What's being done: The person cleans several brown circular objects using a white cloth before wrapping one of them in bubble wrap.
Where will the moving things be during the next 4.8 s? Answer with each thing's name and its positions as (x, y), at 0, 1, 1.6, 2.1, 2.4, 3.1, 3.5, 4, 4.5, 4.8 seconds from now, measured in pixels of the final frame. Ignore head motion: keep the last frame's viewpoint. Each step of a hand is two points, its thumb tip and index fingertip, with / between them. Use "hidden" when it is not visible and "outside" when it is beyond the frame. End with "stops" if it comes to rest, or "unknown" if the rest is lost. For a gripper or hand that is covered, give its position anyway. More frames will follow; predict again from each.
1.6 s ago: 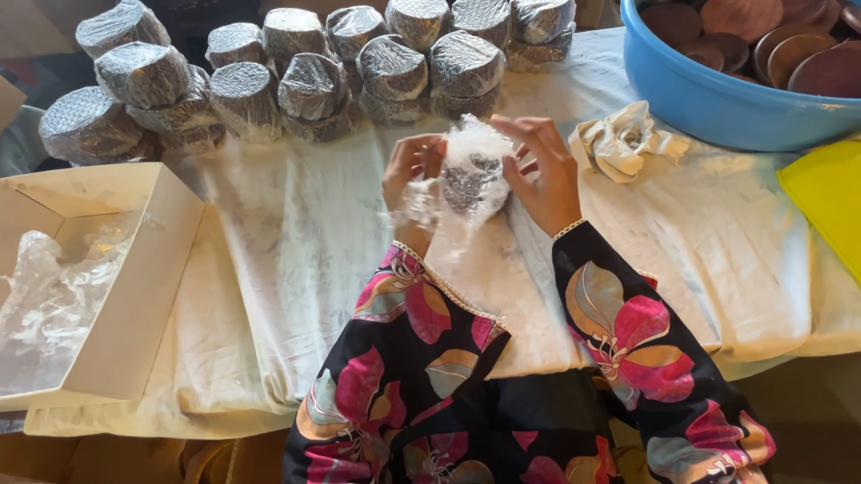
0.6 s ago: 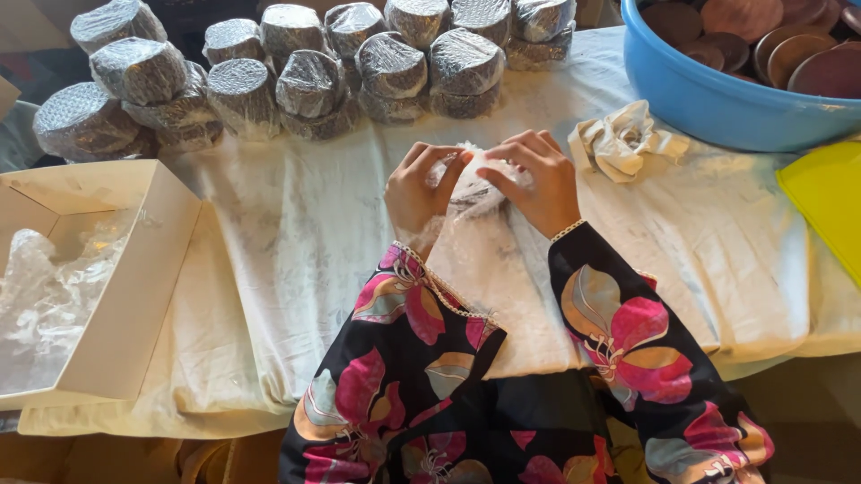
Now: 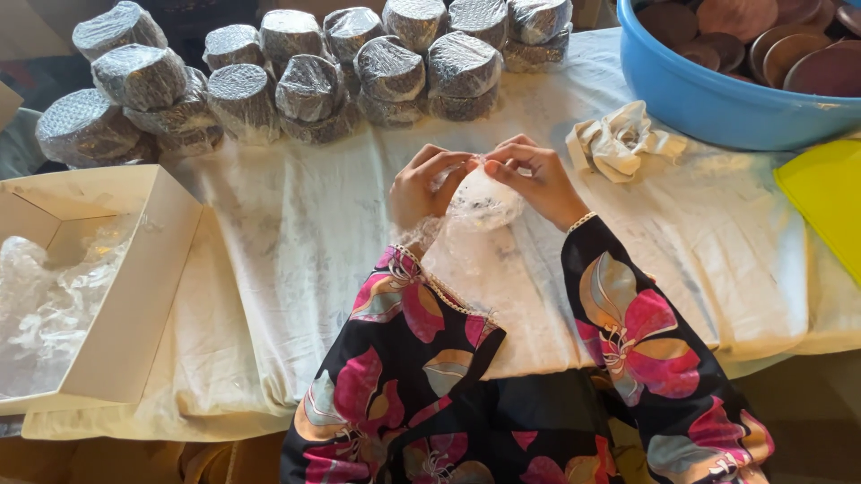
clear bubble wrap sheet: (474, 208) (483, 162) (479, 168) (491, 192) (481, 211) (504, 198) (509, 190) (489, 195) (483, 188) (485, 208)
left hand: (472, 164)/(469, 154) (447, 148)/(439, 148) (434, 139)/(430, 135) (440, 140)/(443, 124) (446, 141)/(442, 125) (486, 197)/(469, 133) (483, 201)/(472, 143) (463, 157)/(460, 153) (410, 134)/(409, 127) (437, 146)/(427, 143)
right hand: (490, 167)/(485, 163) (590, 104)/(585, 107) (545, 123)/(551, 119) (548, 112)/(531, 111) (508, 154)/(499, 144) (555, 119)/(553, 114) (570, 125)/(559, 112) (510, 151)/(517, 114) (540, 134)/(516, 117) (492, 191)/(512, 120)

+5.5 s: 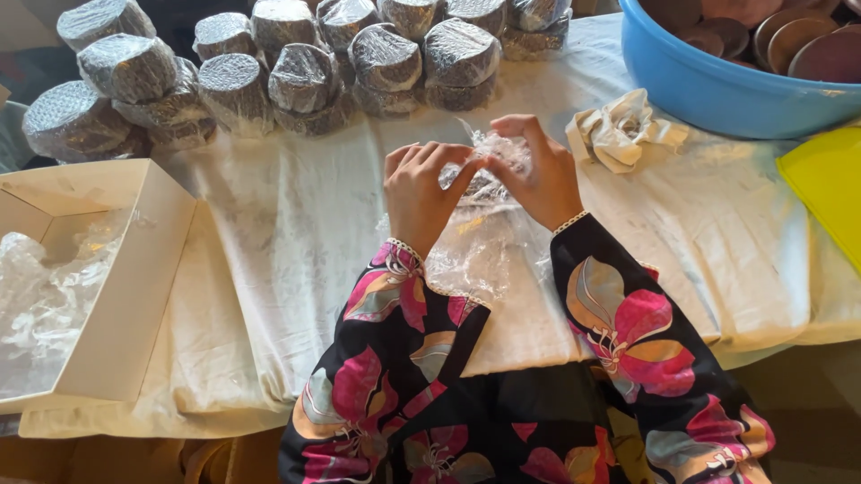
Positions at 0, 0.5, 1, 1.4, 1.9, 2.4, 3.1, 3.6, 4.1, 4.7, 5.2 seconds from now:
clear bubble wrap sheet: (482, 208) (492, 214) (497, 185) (491, 184) (492, 187) (495, 210) (509, 212) (508, 201) (525, 173) (492, 160) (469, 201)
left hand: (480, 161)/(466, 154) (488, 167)/(473, 168) (425, 130)/(422, 130) (398, 125)/(386, 131) (396, 132)/(348, 133) (401, 123)/(387, 112) (499, 166)/(482, 153) (488, 154)/(473, 147) (474, 182)/(469, 142) (424, 124)/(424, 111) (458, 146)/(474, 137)
right hand: (484, 159)/(502, 123) (512, 142)/(504, 126) (581, 102)/(564, 97) (580, 99)/(560, 93) (583, 102)/(562, 96) (561, 105)/(544, 108) (543, 118)/(536, 119) (544, 111)/(530, 109) (576, 93)/(584, 81) (573, 93)/(629, 26) (496, 170)/(482, 160)

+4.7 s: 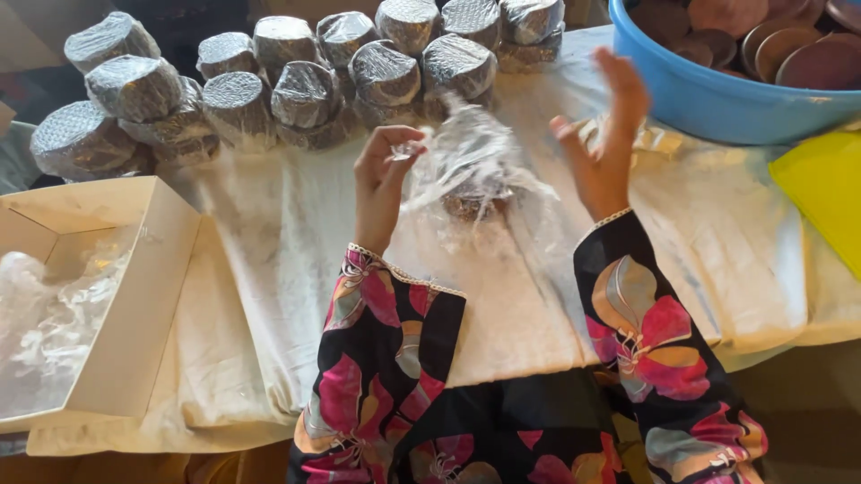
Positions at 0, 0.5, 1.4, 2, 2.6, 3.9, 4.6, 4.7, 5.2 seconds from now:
clear bubble wrap sheet: (478, 181) (457, 221) (466, 220) (479, 221) (484, 228) (495, 225) (478, 236) stops
left hand: (411, 148)/(412, 136) (444, 168)/(460, 160) (465, 183)/(405, 97) (459, 181)/(451, 174) (478, 196)/(474, 148) (477, 182)/(443, 123) (476, 180)/(463, 158) (475, 178)/(459, 141) (462, 171)/(466, 148)
right hand: (553, 117)/(603, 55) (482, 191)/(468, 182) (482, 187)/(474, 161) (488, 168)/(483, 157) (487, 173)/(484, 162) (516, 143)/(518, 143) (496, 152)/(499, 149) (486, 154)/(495, 152) (483, 155)/(479, 154)

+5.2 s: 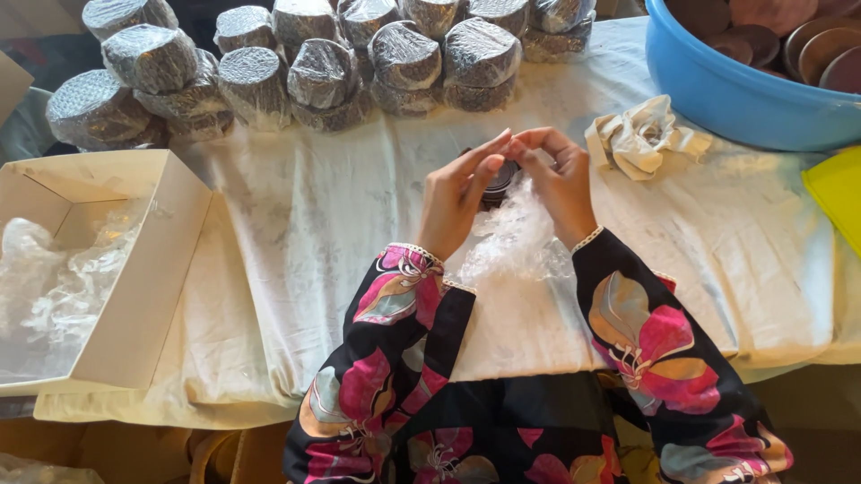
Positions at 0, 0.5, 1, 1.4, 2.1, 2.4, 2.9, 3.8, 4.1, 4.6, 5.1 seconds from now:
clear bubble wrap sheet: (514, 231) (500, 236) (491, 231) (485, 225) (513, 202) (502, 193) (494, 180) (361, 221) (403, 227) (462, 228) (499, 216)
left hand: (497, 161)/(503, 137) (401, 126)/(400, 108) (84, 250)/(82, 249) (160, 185)/(148, 188) (475, 135)/(474, 118) (449, 120)/(430, 100) (393, 105)/(381, 85) (407, 129)/(397, 100) (427, 147)/(433, 110) (464, 151)/(467, 119) (470, 165)/(465, 134)
right hand: (517, 145)/(513, 144) (512, 164)/(502, 145) (495, 161)/(484, 156) (496, 148)/(488, 137) (508, 180)/(498, 163) (501, 183)/(513, 143) (548, 148)/(553, 127) (504, 208)/(461, 197) (486, 214)/(458, 188) (555, 134)/(509, 113) (526, 151)/(533, 123)

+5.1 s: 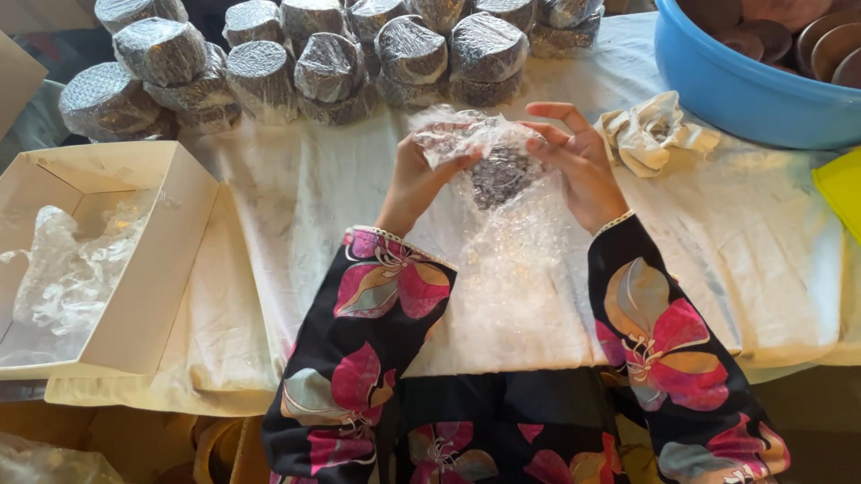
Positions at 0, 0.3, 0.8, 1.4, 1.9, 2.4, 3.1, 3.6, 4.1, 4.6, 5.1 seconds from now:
clear bubble wrap sheet: (500, 208) (501, 224) (527, 199) (495, 233) (508, 229) (507, 256) (503, 258) (503, 258) (502, 261) (502, 257) (501, 253)
left hand: (472, 158)/(468, 127) (473, 156)/(474, 139) (488, 180)/(487, 160) (471, 146)/(467, 133) (506, 168)/(466, 113) (483, 162)/(480, 134) (469, 156)/(475, 142) (455, 146)/(468, 142) (465, 139)/(467, 141) stops
right hand: (528, 144)/(535, 116) (528, 152)/(516, 141) (575, 120)/(576, 99) (504, 166)/(501, 160) (522, 146)/(521, 148) (507, 165)/(502, 168) (484, 177)/(494, 184) (480, 178)/(492, 143) (484, 174)/(480, 162) (482, 184)/(481, 162) (477, 192)/(476, 172)

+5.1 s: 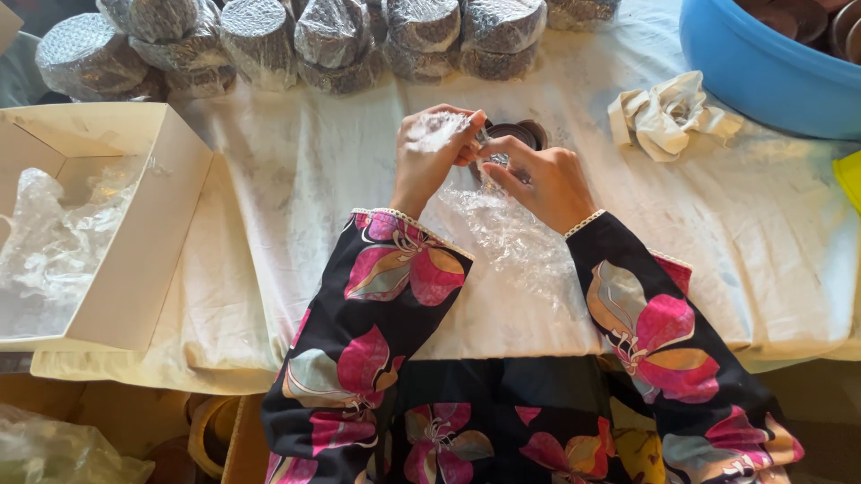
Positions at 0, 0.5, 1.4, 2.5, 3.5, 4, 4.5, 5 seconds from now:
clear bubble wrap sheet: (509, 235) (505, 244) (514, 240) (508, 255) (503, 249) (500, 255) (482, 243) (505, 262)
small bubble wrap scrap with tape: hidden hidden hidden (438, 118) (482, 114) (461, 107) (322, 86) (36, 211)
left hand: (480, 114)/(477, 121) (466, 106)/(466, 107) (496, 139)/(490, 130) (421, 106)/(419, 110) (474, 117)/(467, 116) (454, 106)/(448, 106) (318, 77)/(301, 59) (95, 194)/(98, 194)
right hand: (486, 170)/(486, 149) (483, 162)/(487, 142) (502, 149)/(501, 144) (494, 156)/(493, 147) (484, 157)/(495, 159) (470, 168)/(477, 163) (466, 180)/(472, 178) (456, 203)/(466, 194)

